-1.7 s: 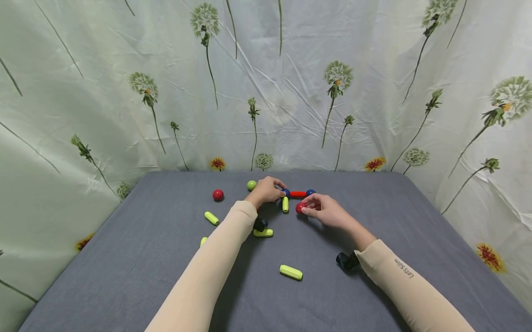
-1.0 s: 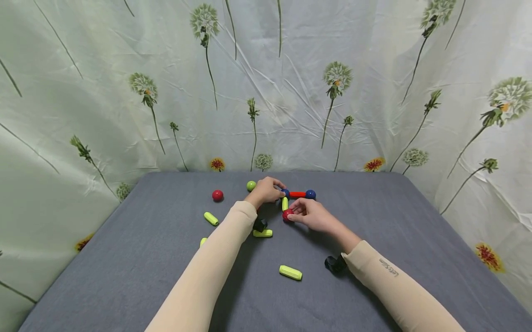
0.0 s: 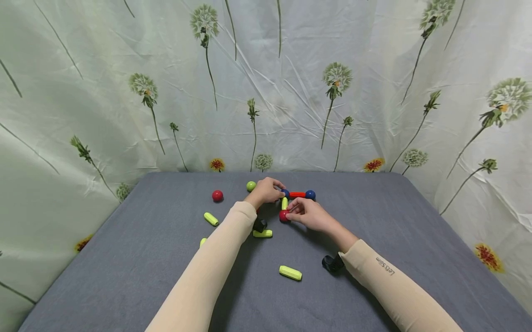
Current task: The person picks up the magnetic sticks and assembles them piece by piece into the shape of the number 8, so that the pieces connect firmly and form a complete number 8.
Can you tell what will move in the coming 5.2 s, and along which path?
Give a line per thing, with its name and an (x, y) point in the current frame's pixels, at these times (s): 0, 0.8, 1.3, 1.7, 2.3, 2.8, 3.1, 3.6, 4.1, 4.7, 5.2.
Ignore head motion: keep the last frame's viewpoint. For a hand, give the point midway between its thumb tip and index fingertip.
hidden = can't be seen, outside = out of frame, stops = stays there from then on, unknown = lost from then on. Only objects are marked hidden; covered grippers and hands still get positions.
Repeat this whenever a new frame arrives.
yellow-green magnetic stick: (263, 233) (263, 233) (263, 233) (263, 233) (263, 233) (263, 233) (263, 233) (271, 232) (283, 226) (295, 221) (303, 218)
left hand: (283, 193) (283, 193) (283, 194) (283, 194) (283, 194) (283, 194) (283, 194) (283, 193) (282, 190) (278, 202) (283, 214)
right hand: (285, 215) (285, 215) (286, 220) (279, 228) (269, 232) (266, 236) (266, 237) (274, 236) (286, 230) (299, 225) (306, 222)

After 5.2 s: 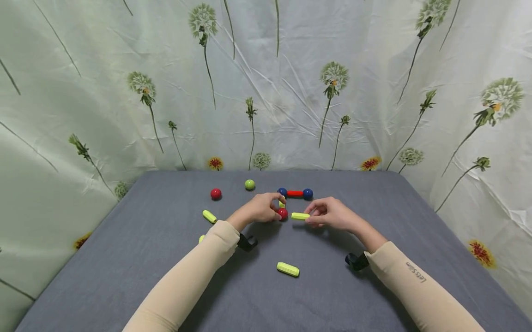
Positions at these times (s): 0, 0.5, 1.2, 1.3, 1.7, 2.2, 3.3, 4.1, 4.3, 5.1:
right hand: (304, 220) (307, 217) (302, 215) (301, 215) (300, 214) (299, 215) (296, 197) (266, 177) (262, 176) (250, 182)

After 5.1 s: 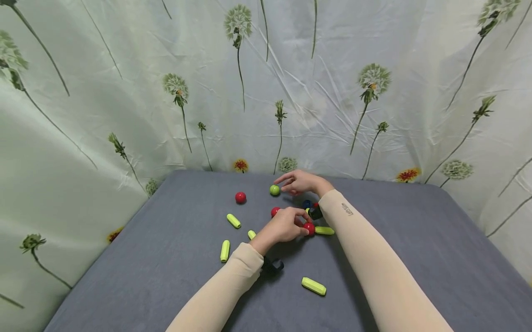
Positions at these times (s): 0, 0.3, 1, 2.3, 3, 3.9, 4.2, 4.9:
green magnetic ball: (274, 190) (274, 190) (276, 192) (301, 188) (327, 200) (341, 220) (341, 225) (341, 228)
right hand: (276, 187) (275, 188) (273, 189) (297, 188) (323, 198) (338, 220) (338, 226) unknown

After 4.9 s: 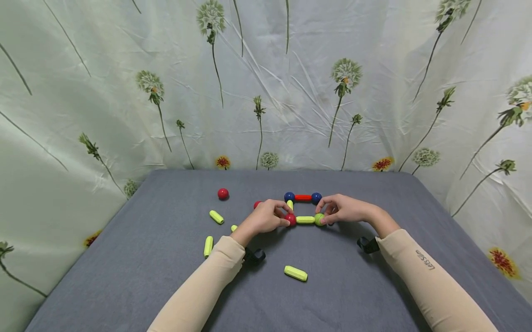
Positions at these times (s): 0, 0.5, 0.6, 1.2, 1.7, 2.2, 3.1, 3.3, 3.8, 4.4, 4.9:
yellow-green magnetic stick: (296, 273) (296, 273) (296, 273) (296, 273) (296, 273) (296, 273) (296, 273) (296, 268) (307, 225) (317, 201) (319, 204)
left hand: (290, 221) (289, 220) (290, 220) (291, 211) stops

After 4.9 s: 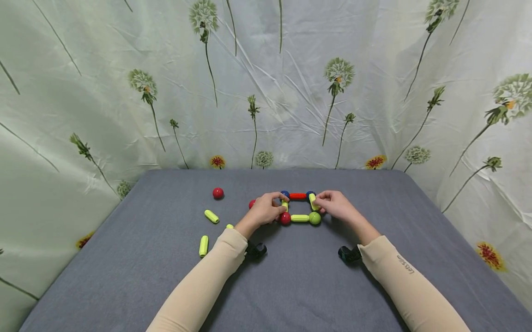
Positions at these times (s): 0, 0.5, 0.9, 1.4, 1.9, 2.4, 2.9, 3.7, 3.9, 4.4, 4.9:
left hand: (286, 206) (286, 206) (286, 206) (286, 206) (286, 206) (287, 205) (286, 203) (267, 196) (257, 197) (234, 213) (232, 227)
right hand: (313, 201) (313, 206) (313, 207) (313, 207) (312, 209) (312, 211) stops

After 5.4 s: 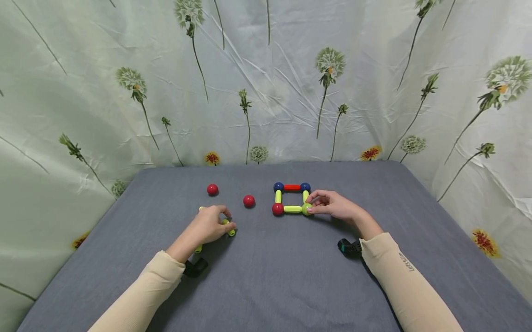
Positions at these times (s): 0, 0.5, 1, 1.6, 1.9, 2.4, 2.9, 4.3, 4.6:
yellow-green magnetic stick: (229, 227) (230, 225) (233, 225) (242, 222) (249, 221) (262, 222) (270, 222) (276, 221) (276, 221)
left hand: (230, 224) (232, 222) (232, 224) (241, 221) (248, 220) (259, 221) (268, 221) (273, 222) (274, 222)

